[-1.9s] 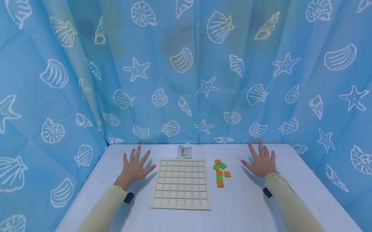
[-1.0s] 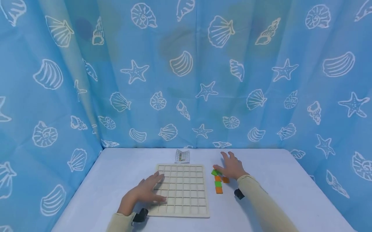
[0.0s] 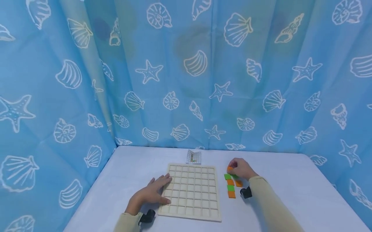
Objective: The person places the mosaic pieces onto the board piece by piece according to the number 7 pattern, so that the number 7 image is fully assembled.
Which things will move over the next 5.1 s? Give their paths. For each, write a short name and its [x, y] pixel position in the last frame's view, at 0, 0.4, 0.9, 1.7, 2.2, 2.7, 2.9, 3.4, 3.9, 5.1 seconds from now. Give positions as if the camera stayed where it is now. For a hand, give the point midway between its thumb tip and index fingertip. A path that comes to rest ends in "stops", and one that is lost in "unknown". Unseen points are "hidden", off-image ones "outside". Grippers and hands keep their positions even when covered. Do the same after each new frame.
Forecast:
orange square tile: [230, 169] [225, 161] [200, 163] [184, 174] stops
green square tile: [235, 176] [235, 176] [235, 176] [235, 176] [235, 176] [235, 176] [235, 175] [236, 174] [237, 174] [196, 171]
right hand: [230, 168] [224, 160] [201, 161] [187, 172] [188, 171] [204, 167] [213, 166] [235, 171] [236, 172] [198, 168]

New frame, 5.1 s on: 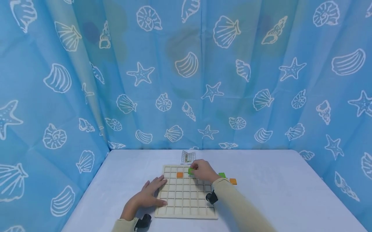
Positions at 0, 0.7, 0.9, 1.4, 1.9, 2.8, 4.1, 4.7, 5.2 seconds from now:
green square tile: [191, 171] [180, 180] stops
orange square tile: [233, 182] [233, 182] [233, 182] [233, 182] [233, 182] [236, 177] [181, 181] [179, 187] [179, 187]
right hand: [193, 168] [183, 178] [184, 177] [204, 164] [224, 172] [236, 174] [185, 177] [183, 185] [186, 180]

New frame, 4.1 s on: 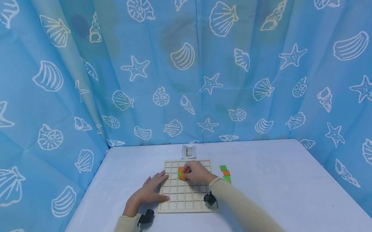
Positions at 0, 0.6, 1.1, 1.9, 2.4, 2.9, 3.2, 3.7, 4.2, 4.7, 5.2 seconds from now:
green square tile: [223, 168] [223, 168] [223, 168] [223, 168] [224, 165] [225, 163] [217, 159] [194, 170] [181, 187] stops
right hand: [186, 172] [184, 180] [187, 175] [218, 162] [222, 162] [225, 162] [216, 156] [195, 167] [183, 183] [183, 186] [206, 169]

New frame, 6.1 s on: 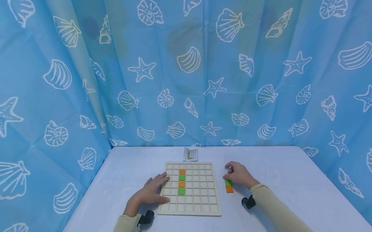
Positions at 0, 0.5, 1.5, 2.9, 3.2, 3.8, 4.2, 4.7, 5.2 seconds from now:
orange square tile: [228, 176] [233, 173] [198, 174] [181, 199] stops
green square tile: [228, 183] [228, 183] [228, 183] [228, 183] [228, 183] [228, 182] [227, 181] [226, 175] [225, 169]
right hand: [225, 170] [233, 171] [198, 173] [185, 195] [195, 183] [229, 180] [228, 179] [226, 174] [224, 168]

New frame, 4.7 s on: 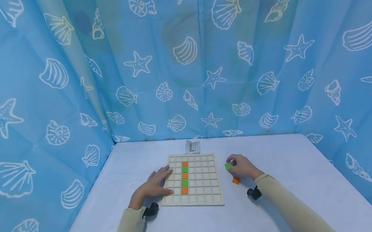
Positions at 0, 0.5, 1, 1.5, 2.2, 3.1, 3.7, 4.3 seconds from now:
green square tile: [228, 166] [226, 160] [199, 178] [191, 188] stops
orange square tile: [236, 180] [236, 180] [236, 180] [236, 180] [236, 180] [236, 180] [232, 181] [209, 176]
right hand: [228, 165] [225, 160] [199, 173] [193, 186] [194, 183] [233, 175] [232, 177] [208, 173]

